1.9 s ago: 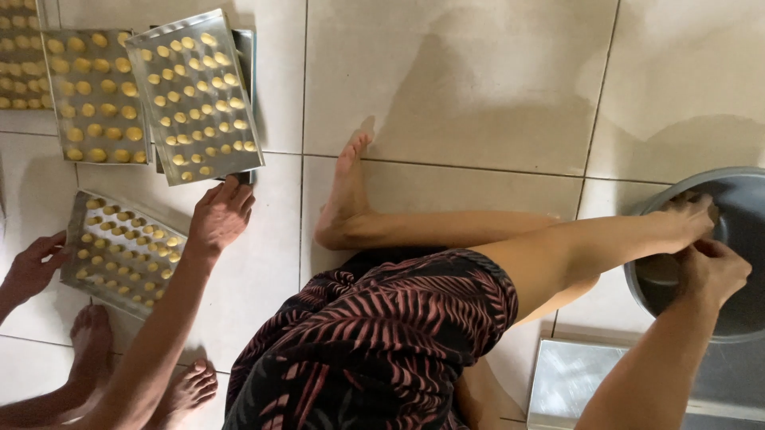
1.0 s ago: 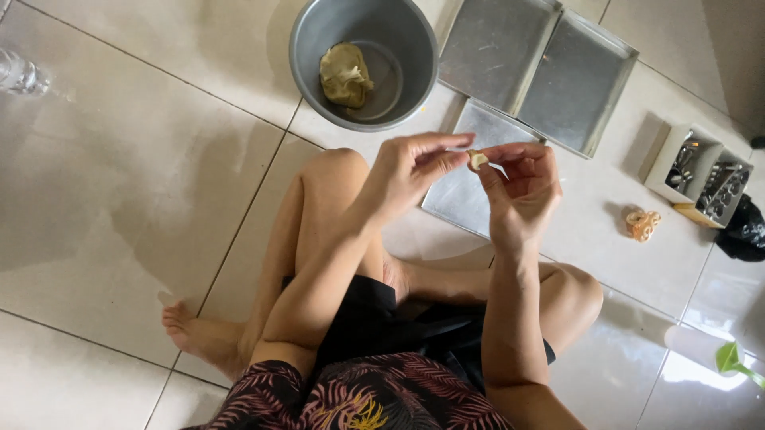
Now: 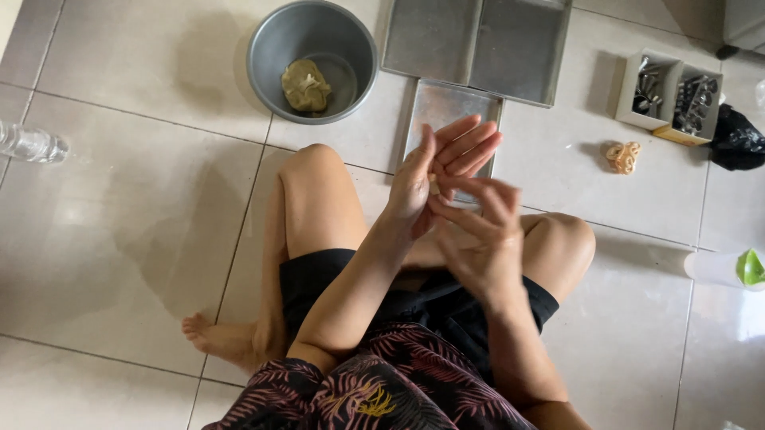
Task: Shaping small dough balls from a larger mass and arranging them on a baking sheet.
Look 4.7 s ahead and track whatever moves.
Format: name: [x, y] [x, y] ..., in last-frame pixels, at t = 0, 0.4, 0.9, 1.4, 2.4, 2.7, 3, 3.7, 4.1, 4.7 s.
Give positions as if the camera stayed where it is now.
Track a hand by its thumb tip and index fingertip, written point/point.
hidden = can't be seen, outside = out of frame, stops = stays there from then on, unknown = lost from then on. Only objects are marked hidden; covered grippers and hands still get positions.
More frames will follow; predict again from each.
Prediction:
left hand: [433, 128]/[481, 114] [446, 186]/[507, 139] [420, 152]/[495, 135] [400, 162]/[457, 117] [423, 118]/[485, 106] [398, 176]/[467, 102] [391, 168]/[428, 110] [412, 193]/[453, 99] [383, 167]/[445, 94] [404, 104]/[476, 85]
right hand: [446, 199]/[448, 181] [439, 247]/[451, 129] [422, 239]/[435, 124] [411, 244]/[414, 135] [445, 180]/[442, 154] [393, 255]/[376, 145] [405, 237]/[397, 120] [405, 227]/[402, 102] [408, 238]/[397, 125] [503, 151]/[480, 99]

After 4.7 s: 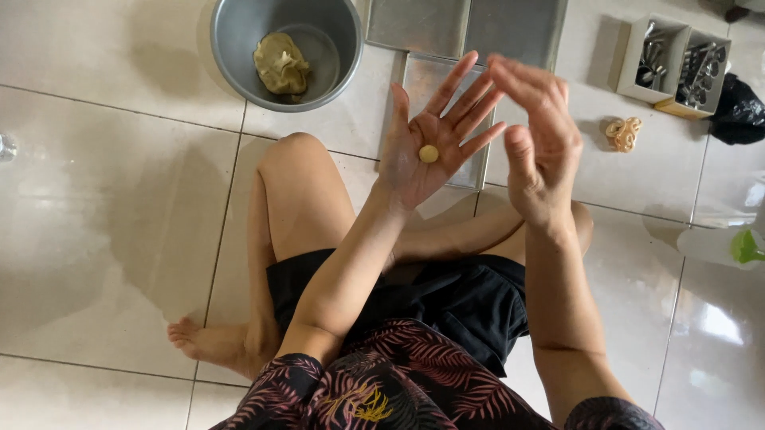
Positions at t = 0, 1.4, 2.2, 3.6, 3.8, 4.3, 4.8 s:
small dough ball: [428, 154] [419, 154] hidden [427, 80] stops
small dough ball: hidden hidden hidden hidden hidden [306, 64] [347, 78]
large lump of dough: [281, 63] [281, 63] [281, 63] [284, 55] [277, 38] [297, 55] [316, 75]
gray plastic bowl: [287, 42] [287, 42] [287, 42] [287, 42] [287, 42] [287, 42] [321, 64]
left hand: [392, 82]/[471, 59] [382, 92]/[459, 70] [375, 102]/[442, 85] [280, 73]/[278, 24] [289, 42]/[295, 43] [299, 68]/[300, 67] [321, 77]/[323, 86]
right hand: [505, 142]/[479, 81] [421, 169]/[425, 145] [400, 170]/[398, 157] [312, 47]/[304, 25] [305, 63]/[299, 60] [311, 73]/[311, 68] [358, 77]/[355, 75]

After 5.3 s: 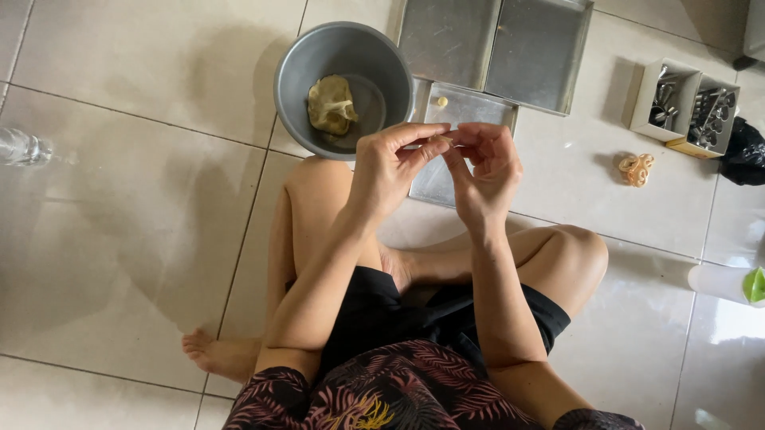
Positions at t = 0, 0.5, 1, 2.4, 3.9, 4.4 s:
small dough ball: [412, 118] [476, 154] [484, 172] [483, 178] hidden [441, 186]
left hand: [446, 146]/[449, 124] [459, 171]/[476, 156] [476, 184]/[470, 162] [474, 177]/[482, 164] [463, 176]/[471, 162] [437, 130]/[486, 107]
right hand: [440, 143]/[457, 127] [468, 172]/[475, 159] [482, 176]/[488, 164] [487, 175]/[489, 170] [467, 183]/[473, 172] [463, 190]/[469, 143]

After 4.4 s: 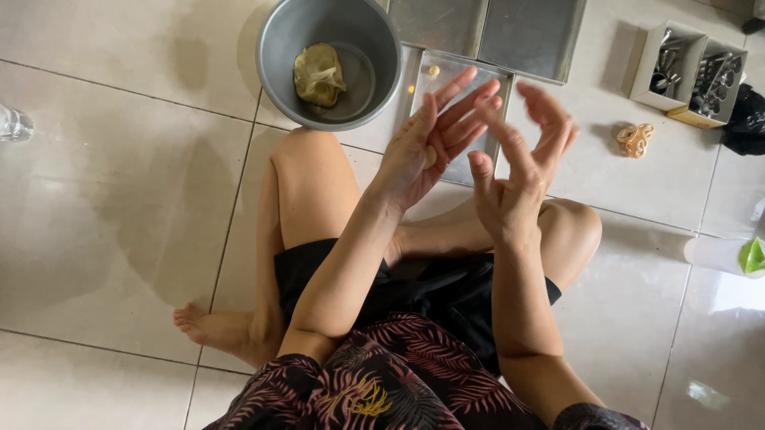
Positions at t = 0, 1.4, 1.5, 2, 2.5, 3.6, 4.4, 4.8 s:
small dough ball: [429, 156] [425, 156] [429, 157] [430, 157] [468, 117] [453, 80] stops
large lump of dough: [319, 75] [319, 75] [319, 75] [319, 75] [319, 75] [305, 74] [304, 56] [313, 66]
left hand: [424, 97]/[477, 72] [392, 77]/[480, 56] [393, 81]/[485, 62] [402, 83]/[476, 65] [320, 87]/[395, 48] [296, 83]/[300, 48] [314, 90]/[324, 58] [320, 93]/[328, 66]
right hand: [451, 159]/[458, 111] [429, 168]/[426, 148] [430, 163]/[428, 143] [434, 170]/[440, 147] [459, 127]/[467, 103] [366, 53]/[358, 37] [329, 80]/[324, 80] [329, 89]/[328, 89]

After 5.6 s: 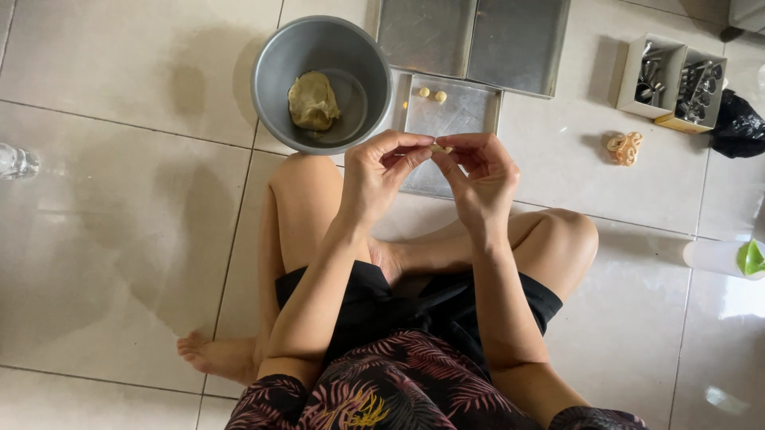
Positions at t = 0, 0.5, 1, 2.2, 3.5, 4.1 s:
small dough ball: [440, 148] [475, 175] [472, 179] [481, 179] hidden hidden
left hand: [432, 153]/[430, 139] [468, 182]/[463, 175] [470, 182]/[472, 164] [480, 189]/[476, 174] [407, 128]/[495, 132] [407, 207]/[454, 109]
right hand: [431, 155]/[446, 143] [479, 176]/[478, 152] [475, 179]/[477, 168] [484, 184]/[491, 173] [412, 234]/[425, 104] [410, 240]/[417, 103]

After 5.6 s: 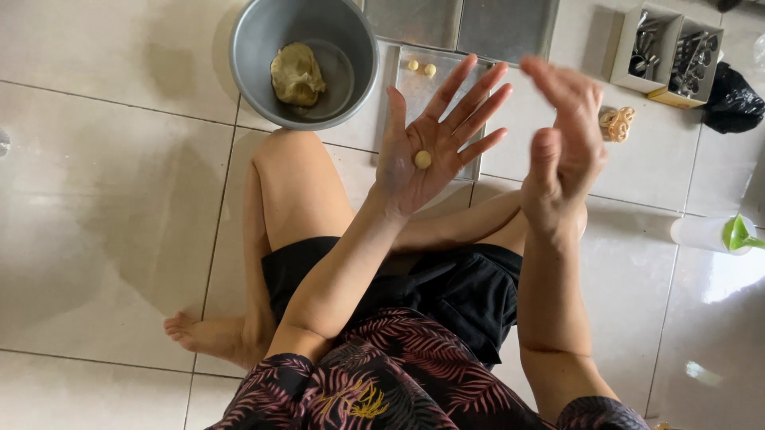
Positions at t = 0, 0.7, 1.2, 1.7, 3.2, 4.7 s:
small dough ball: [422, 159] [435, 154] [432, 103] [429, 73] hidden [438, 61]
left hand: [385, 84]/[469, 59] [367, 79]/[457, 55] [227, 101]/[275, 62] [225, 100]/[275, 62] [221, 72]/[220, 41] [384, 103]/[394, 86]
right hand: [531, 142]/[517, 76] [433, 166]/[446, 126] [441, 79]/[441, 69] [425, 79]/[435, 56] [424, 50]/[429, 25] [394, 132]/[401, 122]

